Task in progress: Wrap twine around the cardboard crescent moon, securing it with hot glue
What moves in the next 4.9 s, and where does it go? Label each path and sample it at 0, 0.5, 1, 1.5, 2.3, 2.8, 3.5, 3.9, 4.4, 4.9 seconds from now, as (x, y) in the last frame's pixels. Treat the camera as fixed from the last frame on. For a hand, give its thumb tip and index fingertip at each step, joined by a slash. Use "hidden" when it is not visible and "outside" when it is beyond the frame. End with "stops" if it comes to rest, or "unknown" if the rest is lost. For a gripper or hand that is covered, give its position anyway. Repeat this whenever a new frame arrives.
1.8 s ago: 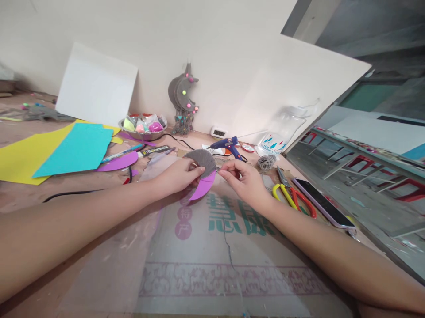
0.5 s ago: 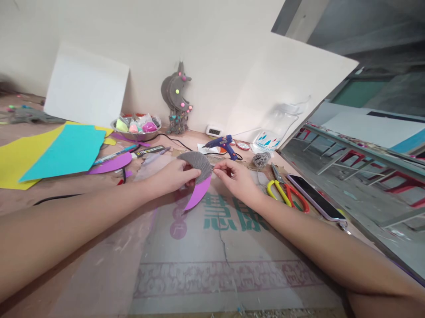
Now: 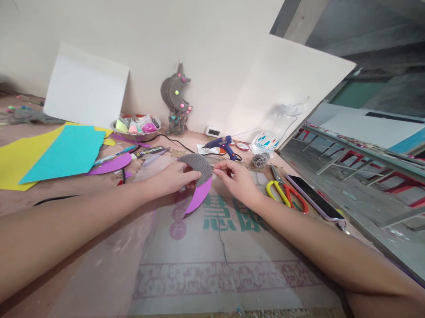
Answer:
small pink thread snips: hidden hidden hidden hidden hidden hidden hidden (225, 176) (222, 167) (222, 170)
right hand: (216, 170)/(215, 172) (218, 169)/(215, 170) (219, 168)/(214, 158) (215, 169)/(215, 172) (215, 168)/(216, 171) (218, 166)/(214, 168) (214, 173)/(212, 176) (223, 159)/(218, 161) (225, 171)/(222, 171) unknown

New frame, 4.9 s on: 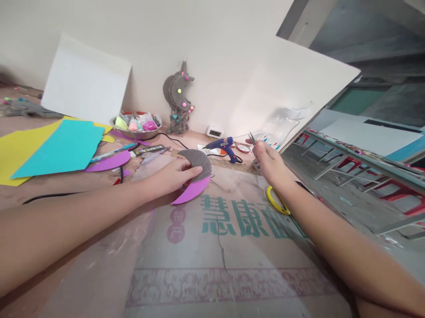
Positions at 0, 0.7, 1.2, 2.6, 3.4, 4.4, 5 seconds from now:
small pink thread snips: (223, 172) (223, 177) (222, 177) (223, 177) (223, 176) (225, 176) (235, 162)

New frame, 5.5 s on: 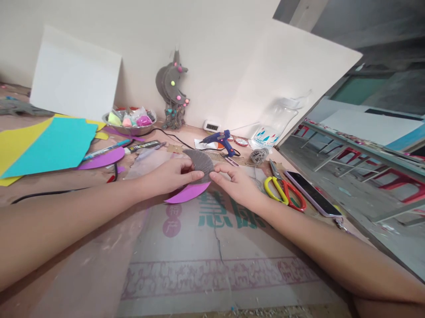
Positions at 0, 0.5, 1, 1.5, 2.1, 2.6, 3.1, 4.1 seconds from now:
right hand: (211, 173)/(211, 181) (214, 170)/(213, 177) (215, 170)/(213, 177) (218, 167)/(217, 175) (219, 166)/(219, 174) (218, 167)/(217, 174) (210, 176)/(211, 181) (211, 175)/(215, 184)

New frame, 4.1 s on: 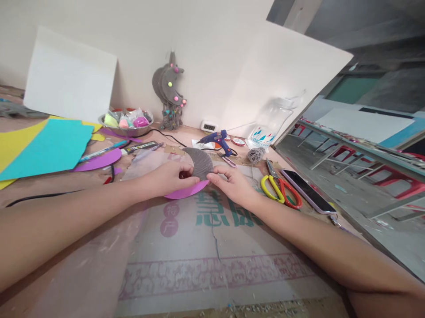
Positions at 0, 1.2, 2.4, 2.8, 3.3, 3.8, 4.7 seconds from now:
left hand: (199, 179)/(185, 183) (201, 174)/(190, 181) (200, 170)/(183, 178) (201, 175)/(186, 185) (200, 173)/(185, 183) (197, 167)/(184, 178) (202, 176)/(192, 185)

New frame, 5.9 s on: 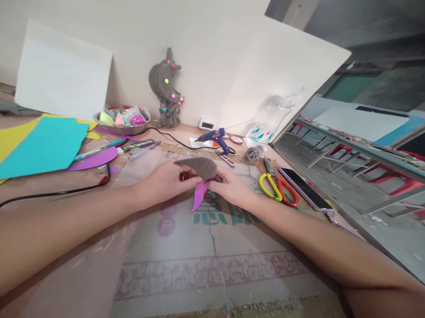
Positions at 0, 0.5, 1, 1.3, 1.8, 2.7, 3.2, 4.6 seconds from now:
purple crescent moon partly wrapped in gray twine: (205, 177) (199, 163) (192, 156) (196, 159) (196, 159) (197, 160) (199, 165) (191, 157)
left hand: (201, 180)/(198, 184) (196, 166)/(189, 175) (191, 158)/(183, 170) (194, 161)/(186, 171) (193, 161)/(186, 171) (195, 162)/(187, 172) (196, 164)/(184, 176) (189, 156)/(180, 170)
right hand: (207, 185)/(199, 179) (211, 178)/(206, 162) (212, 166)/(208, 166) (206, 170)/(202, 174) (210, 166)/(207, 173) (206, 172)/(202, 177) (204, 174)/(208, 182) (209, 172)/(204, 170)

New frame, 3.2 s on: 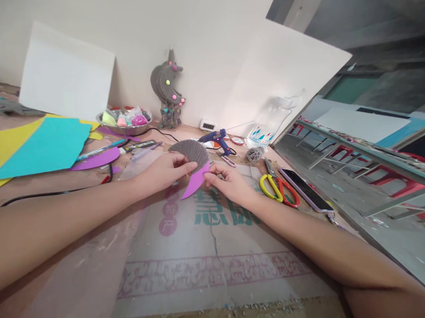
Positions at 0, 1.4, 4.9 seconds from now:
purple crescent moon partly wrapped in gray twine: (201, 165) (192, 157) (191, 155)
left hand: (198, 165)/(186, 176) (190, 156)/(182, 170) (186, 148)/(178, 160)
right hand: (205, 175)/(209, 182) (210, 172)/(205, 170) unknown

